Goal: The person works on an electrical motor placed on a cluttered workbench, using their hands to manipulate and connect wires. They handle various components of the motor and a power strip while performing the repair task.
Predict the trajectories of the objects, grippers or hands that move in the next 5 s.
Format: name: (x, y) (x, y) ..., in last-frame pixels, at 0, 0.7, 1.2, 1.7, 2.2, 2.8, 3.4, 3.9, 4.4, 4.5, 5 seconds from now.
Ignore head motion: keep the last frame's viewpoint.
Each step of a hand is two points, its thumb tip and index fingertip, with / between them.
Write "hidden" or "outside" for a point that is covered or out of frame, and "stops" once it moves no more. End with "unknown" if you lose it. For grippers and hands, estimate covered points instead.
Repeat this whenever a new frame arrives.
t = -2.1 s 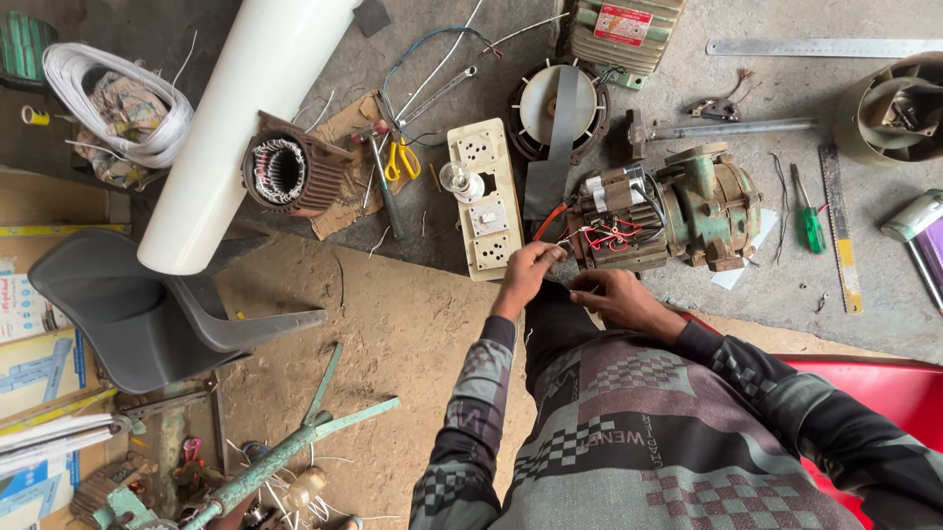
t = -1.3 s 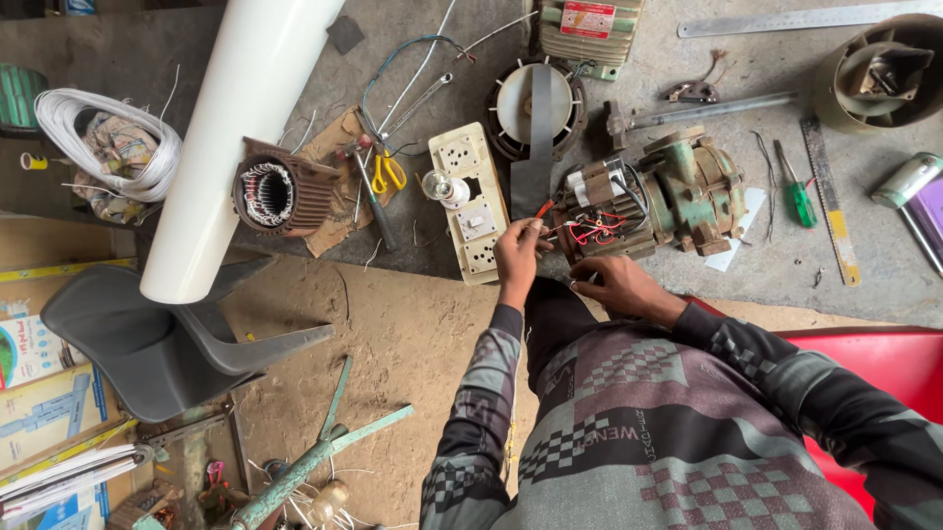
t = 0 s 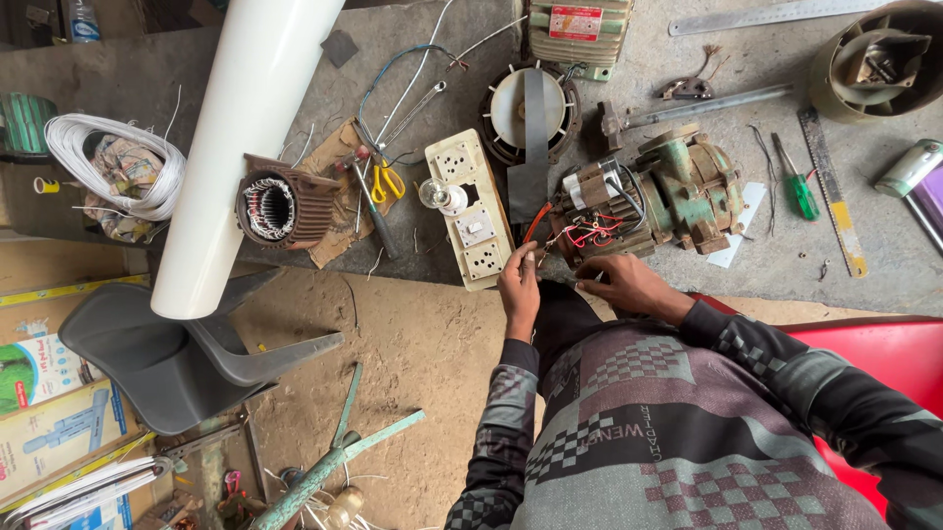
left hand: (532, 251)/(537, 242) (564, 268)/(563, 242) (541, 244)/(532, 242) (547, 254)/(550, 236) (562, 253)/(568, 245) (557, 229)/(563, 238) (556, 251)/(559, 236) (563, 249)/(564, 236) (554, 228)/(553, 227) (547, 223)/(551, 227) (544, 243)/(554, 252)

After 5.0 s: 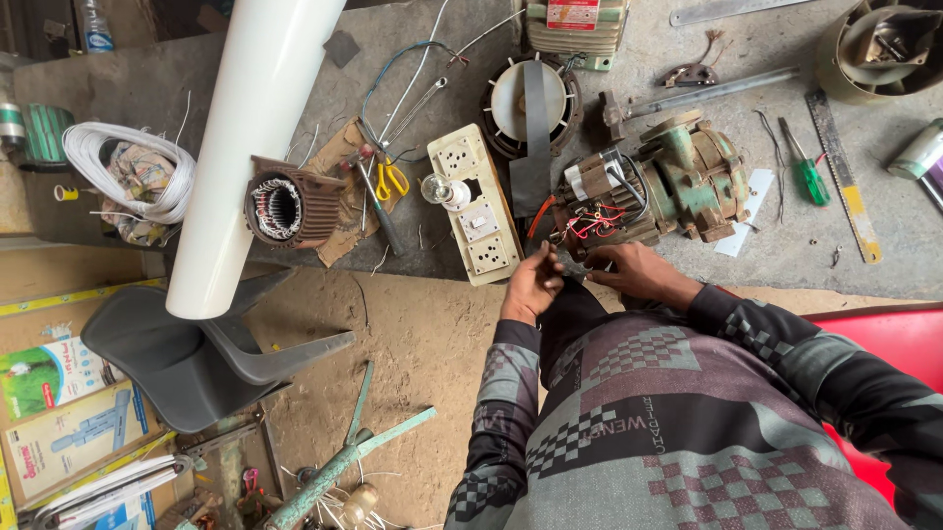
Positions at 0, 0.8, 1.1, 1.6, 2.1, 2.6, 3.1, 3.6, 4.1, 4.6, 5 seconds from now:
red and white motor wires: (588, 224) (588, 224) (587, 223) (588, 222) (590, 221) (588, 223) (584, 225) (581, 223) (564, 223) (562, 217) (557, 220)
left hand: (545, 234)/(555, 243) (535, 245)/(541, 242) (539, 240)/(534, 237) (529, 220)/(527, 215) (532, 188)/(521, 192) (531, 239)/(524, 241) (581, 277)/(569, 269) (553, 231)/(559, 212) (549, 226)/(546, 211) stops
right hand: (589, 276)/(588, 263) (587, 276)/(587, 266) (587, 277)/(587, 265) (591, 280)/(592, 267) (592, 280)/(591, 269) (588, 280)/(590, 273) (566, 250)/(565, 251) (565, 250)/(563, 250) (550, 252)/(540, 228) (547, 234)/(538, 212) (531, 258)/(537, 246)

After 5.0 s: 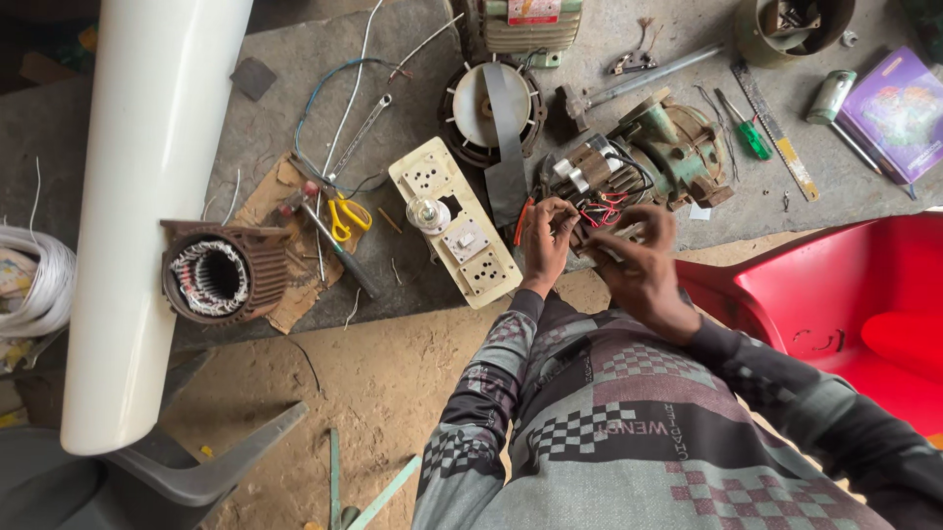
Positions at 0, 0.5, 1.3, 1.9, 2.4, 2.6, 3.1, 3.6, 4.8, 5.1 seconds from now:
red and white motor wires: (597, 211) (606, 210) (594, 202) (603, 199) (607, 198) (608, 198) (609, 200) (610, 204) stops
left hand: (579, 214)/(568, 204) (583, 227)/(580, 221) (593, 231)/(595, 225) (592, 232)/(606, 210) (606, 230)/(621, 204) (615, 232)/(621, 205) (620, 234)/(619, 209) (622, 228)/(621, 207) (598, 236)/(608, 193) (590, 227)/(594, 213)
right hand: (586, 256)/(590, 242) (592, 280)/(587, 270) (593, 209)/(584, 189) (624, 225)/(626, 209) (646, 236)/(638, 211) (629, 233)/(630, 211) (649, 234)/(631, 212) (643, 227)/(648, 208) (626, 244)/(619, 232) (614, 246)/(612, 231)

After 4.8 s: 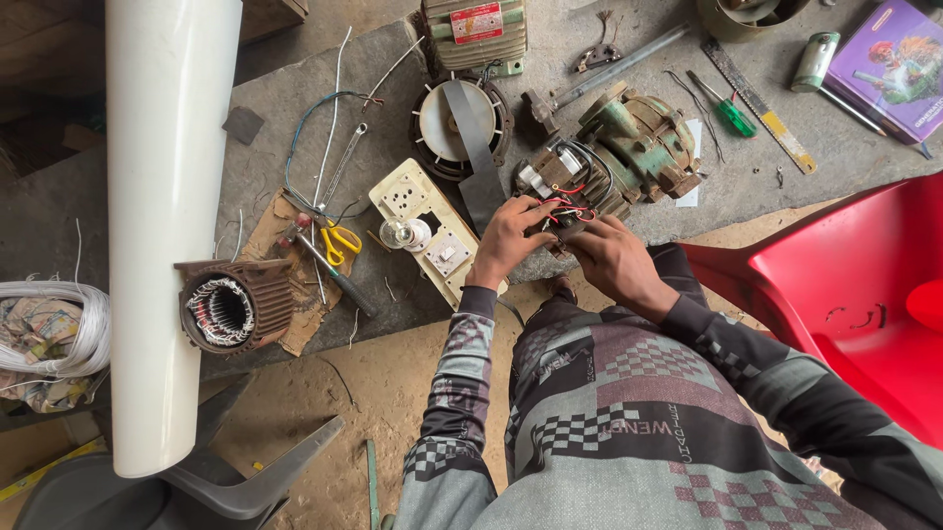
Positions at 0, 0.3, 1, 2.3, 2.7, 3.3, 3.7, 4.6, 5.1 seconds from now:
red and white motor wires: (567, 208) (564, 211) (558, 212) (553, 208) (565, 211) (555, 211) (554, 209) (539, 210) (543, 203)
left hand: (554, 242)/(557, 199) (545, 234)/(545, 220) (540, 252)/(546, 238) (546, 217)/(543, 207) (559, 239)/(538, 227) (554, 226)/(545, 224) (556, 223)/(546, 220) (555, 225)/(543, 215) (541, 227)/(542, 213)
right hand: (574, 249)/(567, 237) (562, 253)/(560, 237) (557, 256)/(551, 239) (558, 225)/(562, 214) (596, 224)/(613, 224) (582, 218)/(583, 212) (569, 225)/(569, 216) (559, 217)/(558, 215) (561, 211)/(556, 212)

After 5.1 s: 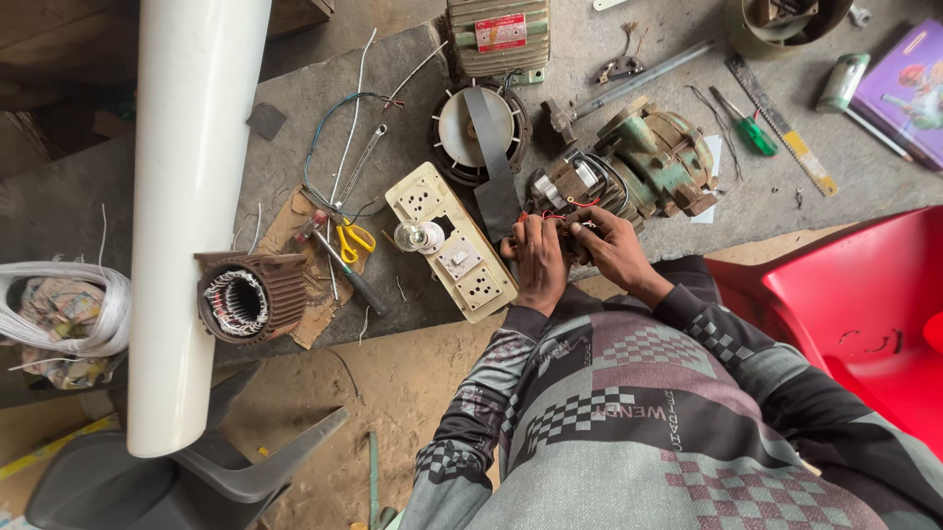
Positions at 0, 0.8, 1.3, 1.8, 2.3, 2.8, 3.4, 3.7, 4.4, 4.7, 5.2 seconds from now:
left hand: (554, 239)/(556, 226) (552, 241)/(554, 222) (557, 226)/(550, 222) (542, 224)/(539, 223) (546, 233)/(538, 218) (544, 231)/(543, 222) (556, 230)/(552, 222) (558, 230)/(555, 224) (559, 237)/(563, 225) (566, 228)/(564, 226) (564, 238)/(567, 226)
right hand: (575, 226)/(570, 226) (570, 220)/(565, 222) (586, 208)/(584, 203) (549, 234)/(552, 216) (551, 237)/(547, 217) (553, 229)/(549, 213) (568, 229)/(568, 220) (600, 226)/(599, 224) (602, 225)/(591, 226) (604, 221)/(595, 221) (594, 244)/(593, 228)

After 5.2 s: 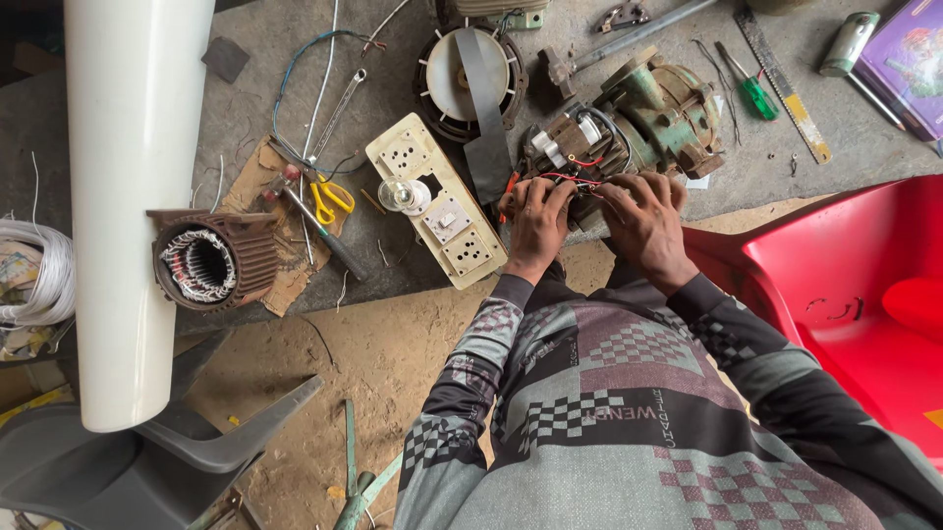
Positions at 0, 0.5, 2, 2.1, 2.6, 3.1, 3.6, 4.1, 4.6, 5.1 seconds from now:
red and white motor wires: (575, 178) (573, 181) (564, 187) (562, 186) (545, 191) (560, 186) (548, 190) (561, 185) (566, 184) (552, 190)
left hand: (567, 199)/(572, 185) (565, 205)/(575, 189) (566, 218)/(568, 198) (561, 218)/(565, 196) (563, 228)/(567, 205) (569, 232)/(568, 201) (557, 218)/(545, 200) (567, 229)/(569, 204) (579, 220)/(577, 195) (561, 222)/(547, 199)
right hand: (601, 205)/(602, 187) (600, 219)/(591, 195) (571, 230)/(579, 219) (564, 232)/(573, 221) (561, 192)/(574, 190) (585, 224)/(583, 211) (558, 209)/(563, 199) (591, 212)/(596, 204) (591, 214)/(592, 204) (575, 195)/(577, 196)

